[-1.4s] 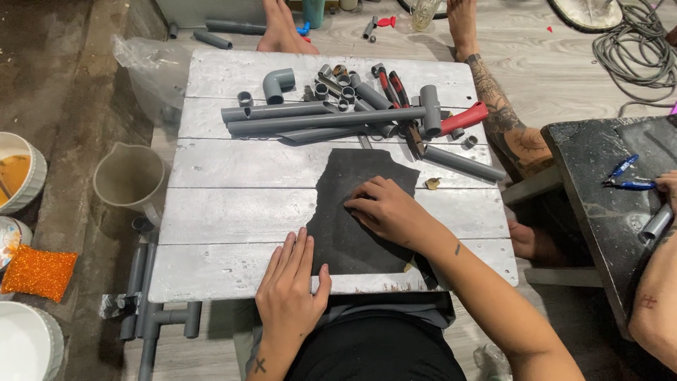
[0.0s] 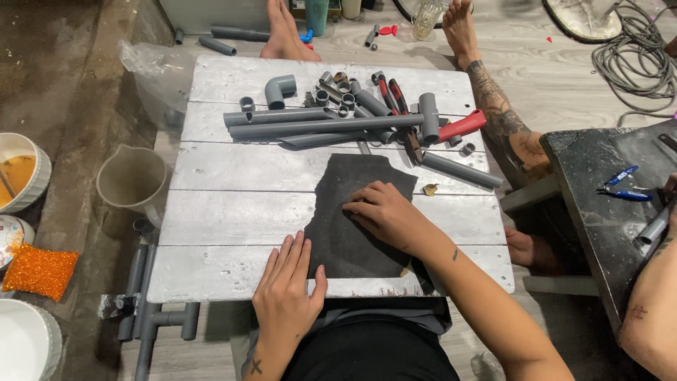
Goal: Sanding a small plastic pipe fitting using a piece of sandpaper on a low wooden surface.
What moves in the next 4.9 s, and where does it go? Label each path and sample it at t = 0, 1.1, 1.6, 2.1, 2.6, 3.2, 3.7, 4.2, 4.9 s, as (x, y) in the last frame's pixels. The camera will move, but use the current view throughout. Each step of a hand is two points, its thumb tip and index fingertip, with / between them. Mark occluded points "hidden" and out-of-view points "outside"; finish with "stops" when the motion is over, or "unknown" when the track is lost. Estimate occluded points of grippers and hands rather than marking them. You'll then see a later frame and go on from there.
left hand: (318, 265)/(309, 240) (367, 267)/(360, 238) (366, 269)/(358, 239) (368, 271)/(351, 250) (368, 267)/(351, 241) (366, 270)/(352, 239) (362, 268)/(349, 243) stops
right hand: (350, 217)/(344, 209) (370, 210)/(356, 207) (393, 243)/(380, 232) (352, 219)/(354, 223) (373, 178)/(372, 184) (349, 233)/(360, 234) (377, 228)/(383, 229) (351, 189)/(353, 191) (341, 216)/(344, 220)

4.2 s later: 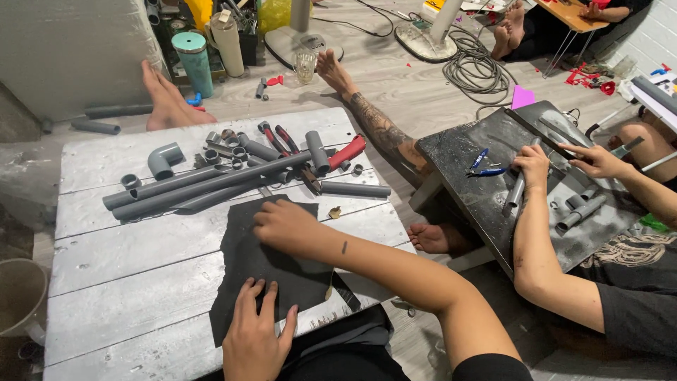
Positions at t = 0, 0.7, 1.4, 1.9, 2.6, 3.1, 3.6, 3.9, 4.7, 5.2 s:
left hand: (293, 306)/(275, 286) (292, 306)/(272, 289) (292, 309)/(272, 290) (291, 306)/(273, 286) (291, 305)/(274, 284) (291, 308)/(275, 285) (250, 210)/(252, 196) (255, 212)/(257, 207) stops
right hand: (267, 233)/(270, 234) (262, 261)/(266, 264) (255, 274)/(264, 275) (298, 269)/(303, 269) (305, 270)/(308, 266) (273, 254)/(278, 258) (265, 224)/(267, 218) (266, 203)/(265, 201) stops

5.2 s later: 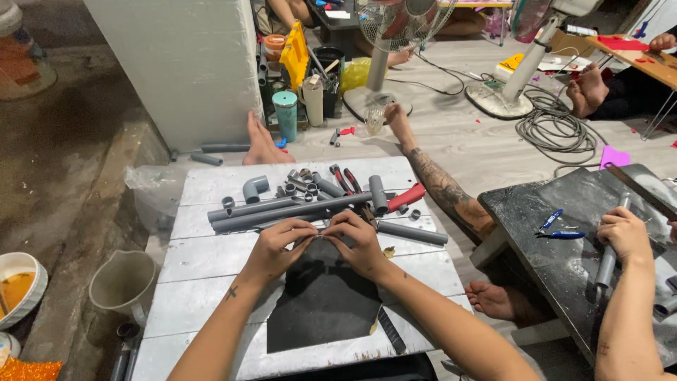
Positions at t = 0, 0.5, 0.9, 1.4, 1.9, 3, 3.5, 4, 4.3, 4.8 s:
small thin gray plastic pipe ring: (319, 235) (318, 236) (318, 238) (316, 240) (321, 269) (319, 270) (325, 287) (327, 276) (324, 276) (318, 276)
left hand: (316, 236)/(318, 235) (314, 240)/(316, 235) (313, 239)/(317, 238) (292, 221)/(297, 231) (289, 219)/(297, 220) (340, 326)/(305, 289) (337, 327)/(303, 290) (337, 326)/(303, 290) (338, 333)/(303, 290) (336, 326)/(302, 290)
right hand: (323, 234)/(323, 233) (324, 234)/(323, 234) (322, 234)/(321, 235) (319, 238)/(319, 240) (321, 265)/(322, 262) (323, 308)/(320, 276) (332, 312)/(324, 286) (335, 295)/(326, 275) (327, 314)/(313, 291) (334, 298)/(317, 279)

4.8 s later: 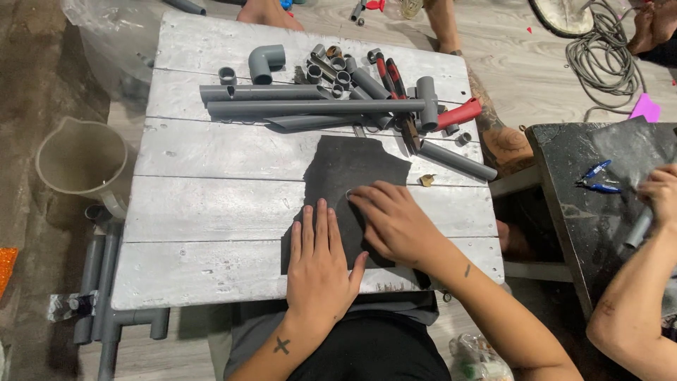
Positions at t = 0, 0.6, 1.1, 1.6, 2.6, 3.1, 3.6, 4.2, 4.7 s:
small thin gray plastic pipe ring: (351, 195) (345, 208) (353, 195) (358, 202) hidden hidden hidden hidden hidden
right hand: (367, 223)/(349, 198) (367, 231)/(345, 210) (358, 201)/(355, 195) (378, 215)/(369, 218) (375, 239)/(365, 238) (370, 247)/(363, 239) (365, 235)/(362, 234) (353, 210)/(353, 208) (353, 224)/(351, 225)

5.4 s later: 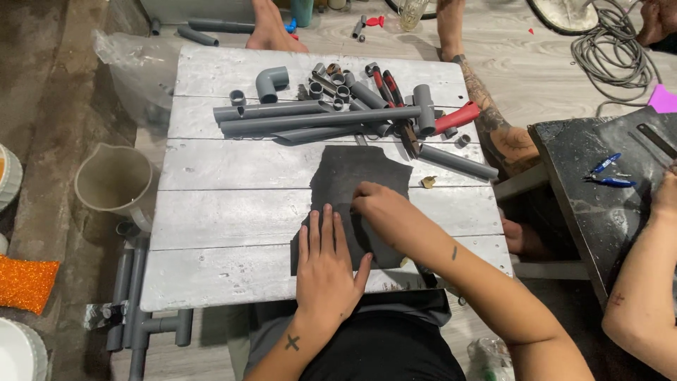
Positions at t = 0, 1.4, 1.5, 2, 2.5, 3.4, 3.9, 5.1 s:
small thin gray plastic pipe ring: (354, 203) hidden hidden hidden hidden (373, 231) hidden (362, 214)
right hand: (382, 215)/(357, 213) (381, 230)/(377, 231) (375, 235)/(371, 230) (378, 235)/(371, 235) (369, 227)/(363, 226) (391, 250)/(385, 249) (385, 253)/(382, 252) (375, 222)/(363, 220)

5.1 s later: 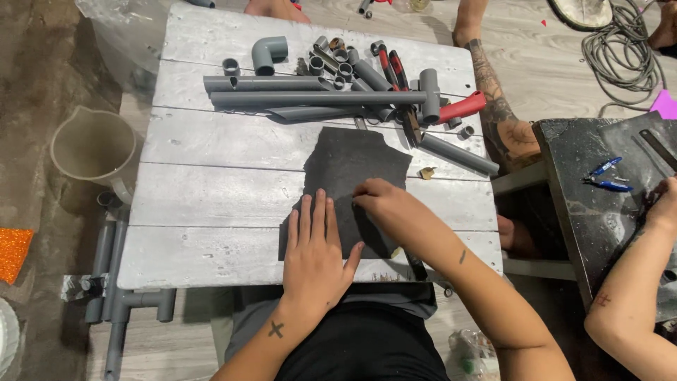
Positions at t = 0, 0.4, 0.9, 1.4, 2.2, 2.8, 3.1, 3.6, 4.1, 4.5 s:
small thin gray plastic pipe ring: (355, 199) (367, 208) hidden hidden (355, 217) (363, 216) (360, 218) (381, 220) hidden hidden
right hand: (369, 208)/(357, 205) (388, 224)/(370, 216) (376, 200)/(364, 200) (368, 198)/(363, 198) (363, 217)/(365, 219) (390, 217)/(385, 207) (373, 239)/(359, 216) (398, 231)/(380, 225) (386, 202)/(378, 207) (363, 207)/(356, 197)

